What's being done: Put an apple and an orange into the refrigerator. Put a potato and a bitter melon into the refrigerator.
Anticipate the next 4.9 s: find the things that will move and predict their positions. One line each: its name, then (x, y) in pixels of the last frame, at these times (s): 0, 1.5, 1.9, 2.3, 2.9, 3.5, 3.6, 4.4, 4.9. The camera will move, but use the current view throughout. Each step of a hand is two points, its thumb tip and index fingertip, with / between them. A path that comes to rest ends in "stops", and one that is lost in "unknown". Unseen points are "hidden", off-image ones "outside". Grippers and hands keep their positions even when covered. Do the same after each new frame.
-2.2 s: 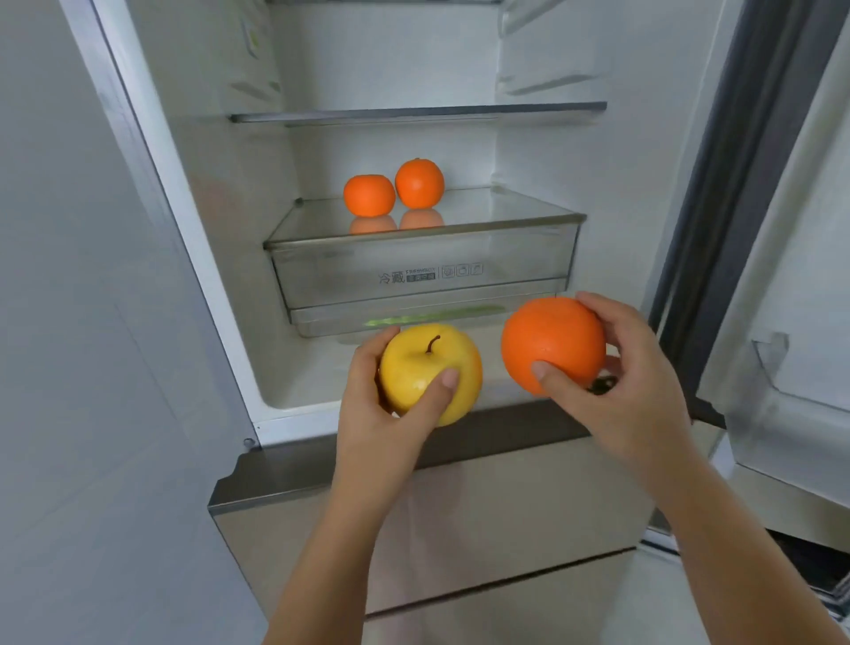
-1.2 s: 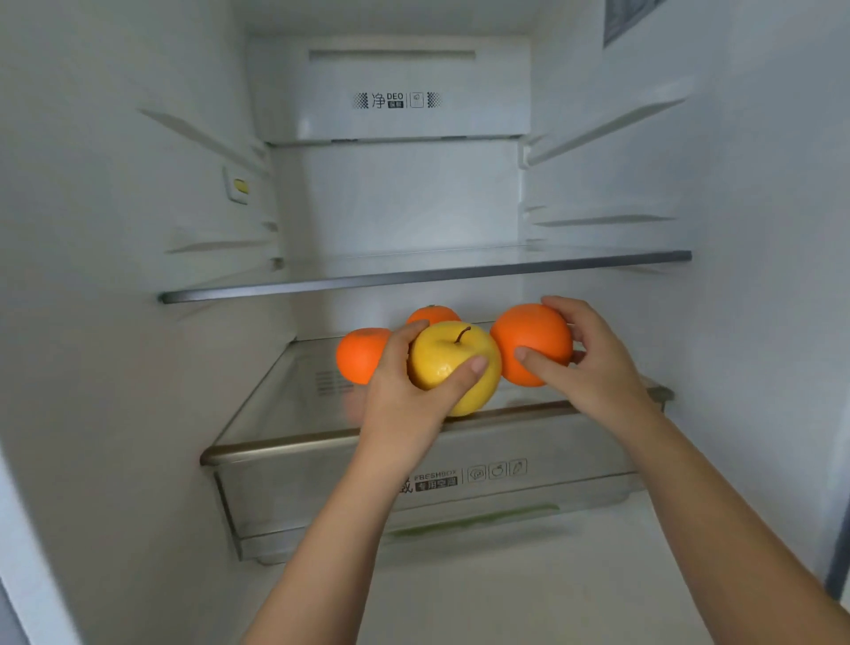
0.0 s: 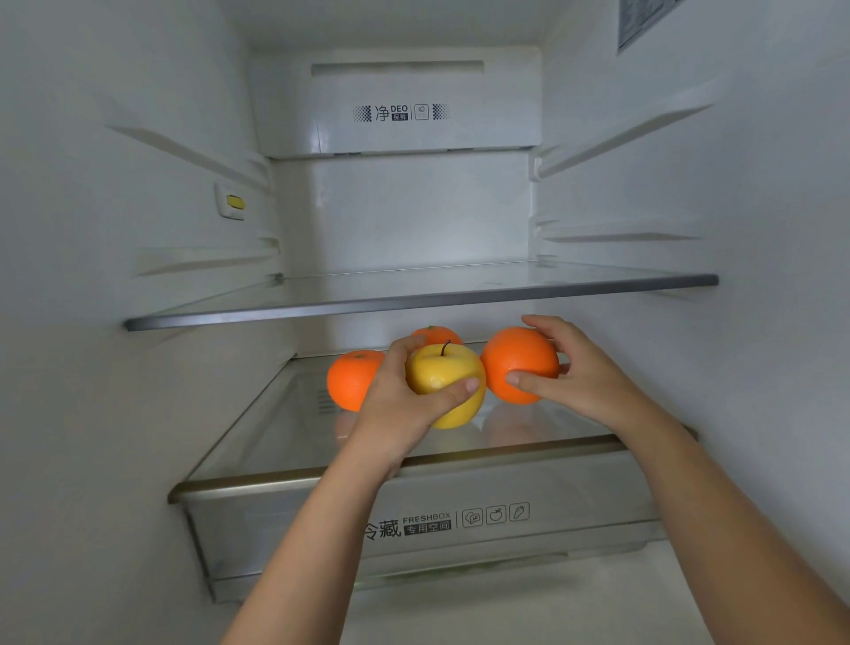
left hand: (476, 377)/(436, 330) outside/(365, 594) outside unknown
right hand: (506, 374)/(520, 312) (441, 640)/(445, 566) outside unknown

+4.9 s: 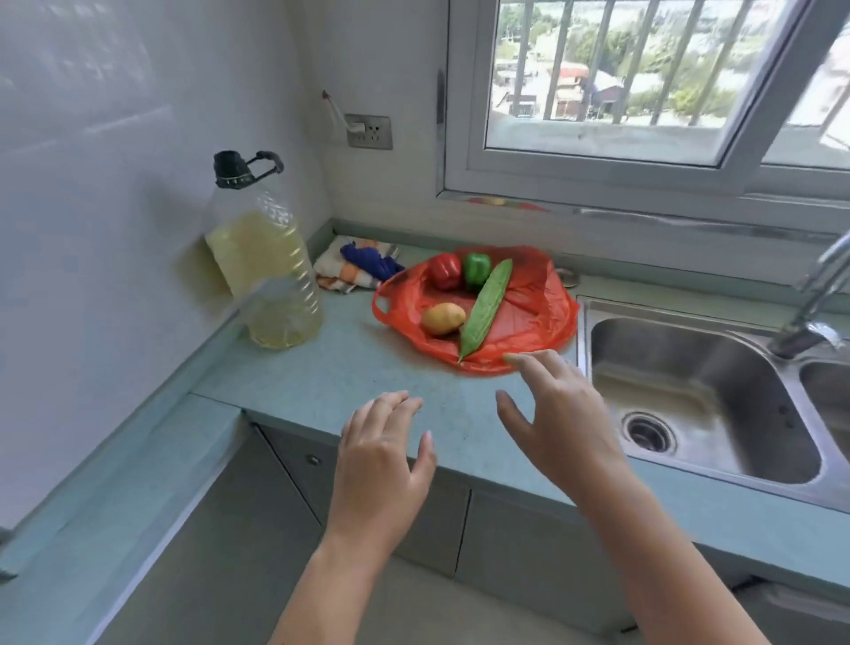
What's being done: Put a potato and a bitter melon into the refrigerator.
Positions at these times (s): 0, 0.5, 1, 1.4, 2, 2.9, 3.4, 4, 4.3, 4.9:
potato: (444, 318) (444, 318) (444, 318) (449, 318) (445, 309) (491, 300) (590, 415) hidden hidden hidden
green bitter melon: (486, 307) (486, 307) (486, 307) (484, 308) (485, 311) (536, 311) (653, 491) hidden hidden hidden
left hand: (427, 432)/(417, 402) (414, 327)/(411, 315) (446, 295)/(441, 292) (458, 317)/(452, 297) (456, 309)/(444, 286) (500, 312)/(500, 277) (591, 445)/(616, 388) unknown
right hand: (500, 392)/(510, 360) (463, 312)/(471, 290) (470, 302)/(482, 289) (469, 310)/(486, 292) (472, 310)/(488, 291) (516, 313)/(543, 279) (627, 465)/(708, 451) unknown

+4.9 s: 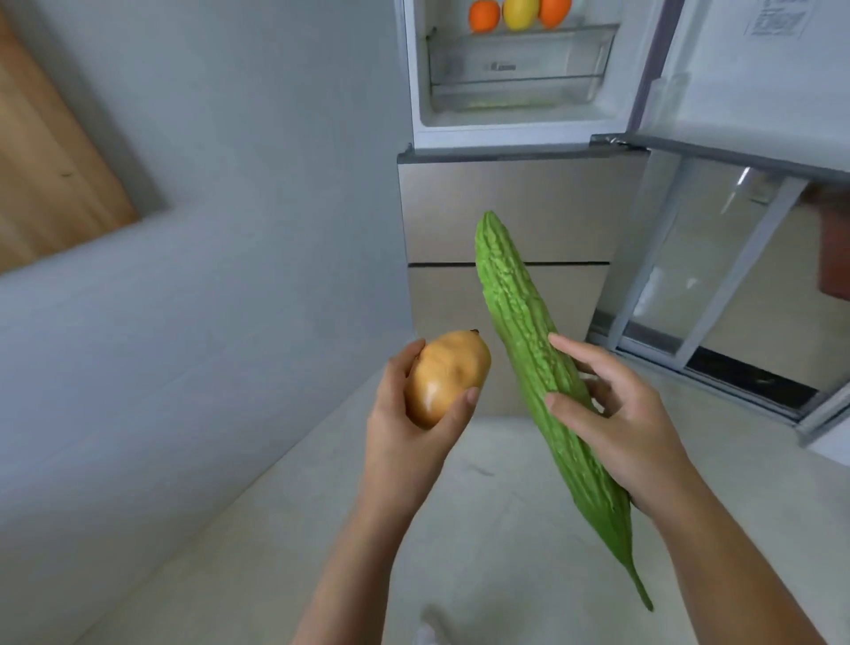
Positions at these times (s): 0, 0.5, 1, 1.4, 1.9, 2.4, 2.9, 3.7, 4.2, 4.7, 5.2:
potato: (446, 378) (435, 204) (518, 88) (522, 14) outside outside outside outside outside outside outside
green bitter melon: (552, 392) (511, 226) (579, 93) (573, 12) outside outside outside stops
left hand: (477, 394)/(434, 345) (453, 210)/(430, 185) (533, 98)/(509, 73) (532, 28)/outside outside outside outside outside outside outside outside
right hand: (540, 395)/(545, 332) (504, 235)/(504, 187) (571, 108)/(571, 63) (569, 29)/outside outside outside outside outside outside outside outside

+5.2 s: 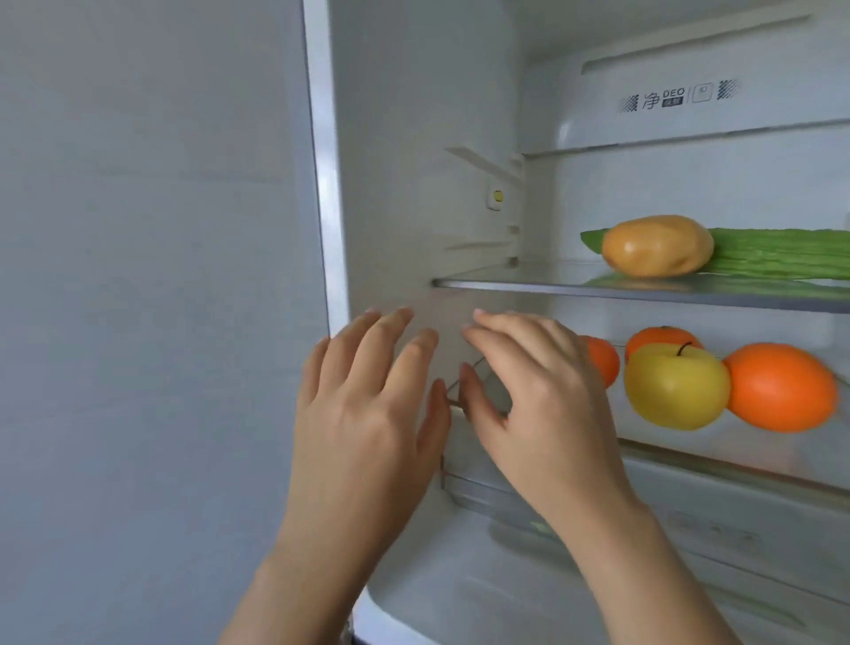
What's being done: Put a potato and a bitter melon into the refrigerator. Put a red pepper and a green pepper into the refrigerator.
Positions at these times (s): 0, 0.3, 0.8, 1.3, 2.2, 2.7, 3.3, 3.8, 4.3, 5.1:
left hand: (428, 376)/(417, 340) (99, 555)/(110, 497) unknown
right hand: (472, 360)/(470, 334) (175, 516)/(205, 462) unknown

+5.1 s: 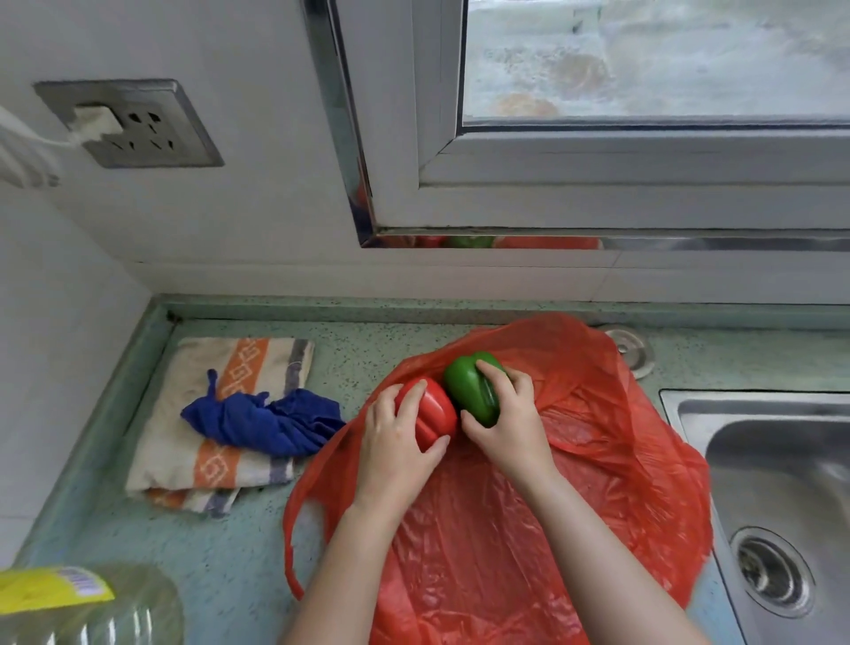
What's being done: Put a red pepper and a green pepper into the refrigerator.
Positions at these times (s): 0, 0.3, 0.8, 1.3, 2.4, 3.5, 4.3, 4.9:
red bell pepper: (426, 412) (435, 432) (518, 510) outside hidden hidden hidden hidden
green bell pepper: (474, 387) (491, 407) (650, 498) outside hidden hidden hidden hidden
left hand: (447, 432)/(420, 375) (456, 458)/(427, 395) (549, 564)/(516, 462) outside unknown
right hand: (463, 414)/(476, 360) (483, 433)/(498, 380) (632, 542)/(688, 461) unknown

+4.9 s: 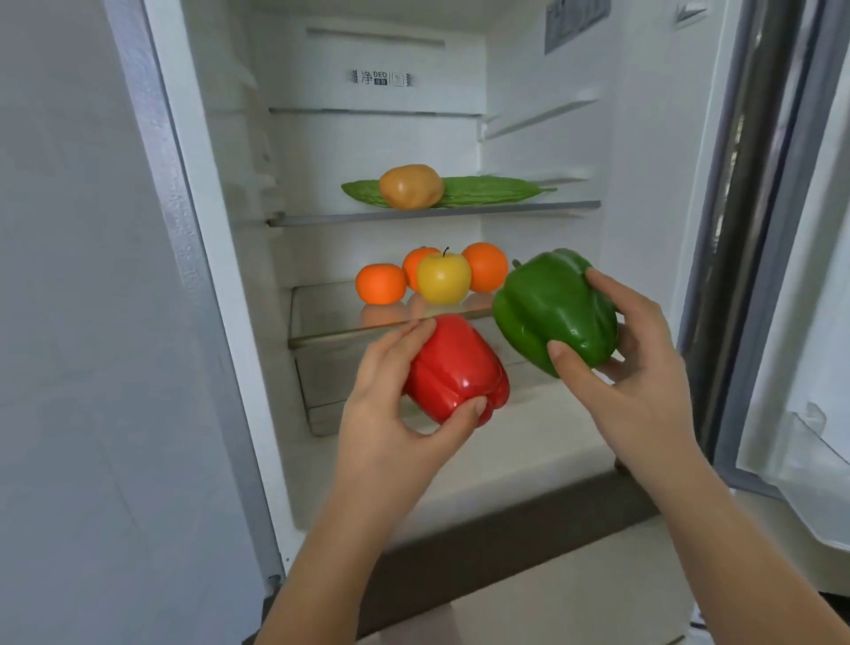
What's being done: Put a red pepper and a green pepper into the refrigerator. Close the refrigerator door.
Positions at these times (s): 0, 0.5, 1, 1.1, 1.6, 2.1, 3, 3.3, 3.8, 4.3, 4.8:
red bell pepper: (456, 370) (435, 219) (388, 169) (385, 173) (386, 174) (387, 177) (381, 182) stops
green bell pepper: (555, 313) (519, 190) (489, 158) (490, 157) (486, 178) stops
left hand: (485, 403)/(438, 318) (459, 236)/(420, 174) (406, 179)/(385, 124) (401, 181)/(384, 129) (405, 182)/(391, 141) (407, 186)/(393, 146) (456, 258)/(445, 235) (472, 320)/(461, 292) (562, 434)/(542, 403) outside/(713, 609) unknown
right hand: (548, 351)/(594, 269) (517, 210)/(542, 151) (486, 171)/(494, 122) (487, 169)/(491, 123) (483, 182)/(478, 145) (482, 184)/(478, 141) (486, 244)/(479, 227) (494, 314)/(493, 291) (608, 423)/(598, 396) (834, 627)/(779, 554) outside

